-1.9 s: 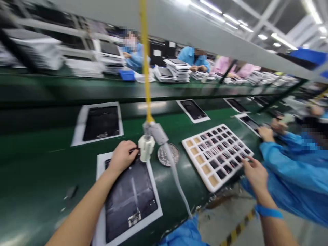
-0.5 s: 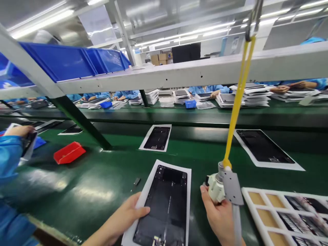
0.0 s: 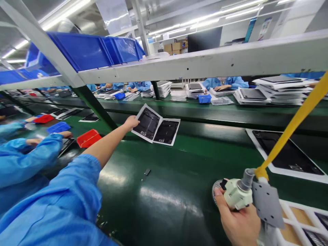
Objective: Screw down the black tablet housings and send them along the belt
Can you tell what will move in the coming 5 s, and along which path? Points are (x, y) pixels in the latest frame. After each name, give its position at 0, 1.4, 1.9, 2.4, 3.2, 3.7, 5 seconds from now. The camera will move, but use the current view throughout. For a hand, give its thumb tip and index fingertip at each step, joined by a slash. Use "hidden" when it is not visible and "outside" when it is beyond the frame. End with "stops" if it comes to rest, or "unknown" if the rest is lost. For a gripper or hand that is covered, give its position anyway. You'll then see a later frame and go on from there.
pale green electric screwdriver: (237, 193) (226, 181) (272, 192) (282, 194) (283, 187) (300, 205) (247, 162)
black tablet housing on white sheet: (148, 123) (136, 129) (136, 129) (136, 129) (136, 129) (136, 129) hidden
black tablet housing on white sheet: (167, 132) (162, 128) (184, 198) (186, 212) stops
small black component: hidden hidden hidden hidden (147, 168) (180, 172) hidden
left hand: (143, 123)/(141, 121) (156, 129)/(154, 128) (167, 207)/(168, 196) unknown
right hand: (217, 190)/(220, 189) (220, 187)/(219, 181) (238, 185)/(248, 179) (232, 179)/(246, 182) (231, 177)/(244, 177) (237, 184)/(251, 182) (206, 159)/(216, 156)

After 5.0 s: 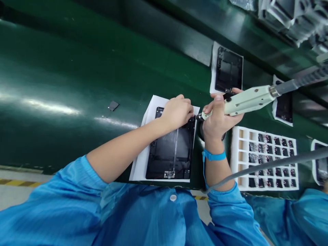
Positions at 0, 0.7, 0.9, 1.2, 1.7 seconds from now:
pale green electric screwdriver: (247, 101) (296, 121) (279, 124) (267, 119) (265, 118)
right hand: (220, 94)/(230, 91) (251, 106)/(264, 104) (251, 112)/(268, 109) (241, 109)/(254, 104) (241, 110)/(254, 105)

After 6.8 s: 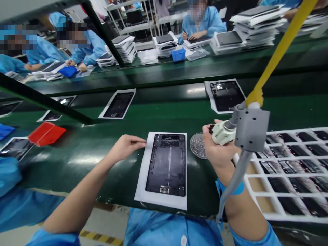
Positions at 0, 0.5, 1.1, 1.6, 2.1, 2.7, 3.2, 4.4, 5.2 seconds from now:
pale green electric screwdriver: (224, 133) (224, 131) (224, 130) (221, 130) (202, 115) (197, 117) (223, 127) (197, 114) (200, 115)
left hand: (146, 144)/(146, 144) (182, 133)/(182, 136) (186, 134)/(185, 136) (187, 134)/(185, 136) (188, 133)/(186, 135) (187, 133)/(186, 135) (188, 133)/(186, 136) (186, 132)/(186, 134) (188, 139)/(189, 138)
right hand: (200, 134)/(213, 124) (203, 130)/(214, 123) (200, 127)/(212, 123) (201, 128)/(212, 123) (183, 115)/(194, 110) (180, 118)/(189, 113) (203, 123)/(214, 119) (180, 115)/(190, 111) (181, 115)/(194, 109)

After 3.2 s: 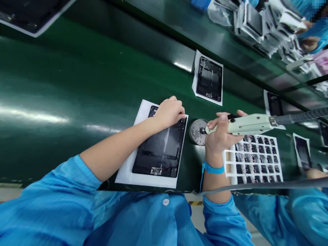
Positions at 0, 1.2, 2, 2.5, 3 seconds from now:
pale green electric screwdriver: (247, 125) (223, 102) (233, 106) stops
left hand: (184, 115)/(180, 117) (183, 114)/(182, 116) (184, 123)/(185, 122) (183, 122)/(184, 122) (182, 121)/(183, 122)
right hand: (225, 114)/(236, 114) (202, 95)/(211, 94) (211, 96)/(222, 93) stops

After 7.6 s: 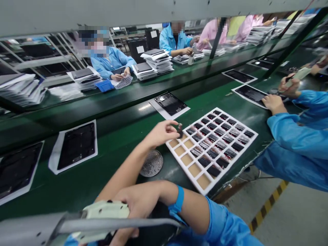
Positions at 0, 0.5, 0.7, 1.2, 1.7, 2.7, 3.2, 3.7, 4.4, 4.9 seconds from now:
pale green electric screwdriver: (102, 219) (121, 185) (129, 175) (149, 158) (147, 156) (150, 154) (148, 156) (148, 157) (147, 155) (146, 154)
black tablet housing on white sheet: (77, 146) (77, 146) (77, 146) (72, 152) (67, 156) (110, 225) stops
bunch of small black wired components: (179, 130) (52, 202) (37, 229) (47, 224) (47, 224) (7, 235) hidden hidden (33, 230) (33, 230)
small black component: hidden hidden hidden hidden hidden hidden hidden (24, 235) (116, 175) hidden
left hand: (178, 138)/(178, 129) (66, 201)/(63, 196) (42, 232)/(37, 215) (58, 162)/(47, 164) (60, 165)/(62, 165) (8, 242)/(7, 236) unknown
right hand: outside (104, 223)/(106, 203) (110, 202)/(118, 195) (132, 167)/(138, 158) (130, 164)/(137, 155) (131, 163)/(140, 153) (130, 166)/(135, 158) (130, 166)/(135, 159) (130, 164)/(137, 155) (129, 160)/(137, 149)

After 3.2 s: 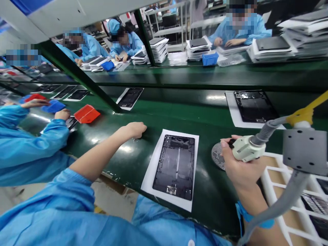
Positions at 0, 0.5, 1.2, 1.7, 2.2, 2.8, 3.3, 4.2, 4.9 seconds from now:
pale green electric screwdriver: (248, 148) (246, 149) (246, 146) (259, 147) (263, 142) (262, 142) (227, 116) (209, 120) (258, 129)
small black component: hidden (141, 130) (189, 137) hidden hidden hidden hidden hidden hidden
right hand: (220, 142)/(227, 139) (220, 143)/(226, 140) (222, 141)/(229, 138) (228, 139)/(242, 134) (235, 133)/(250, 131) (235, 134)/(250, 131) (206, 116)/(217, 108) (191, 120)/(201, 115) (234, 124)/(248, 123)

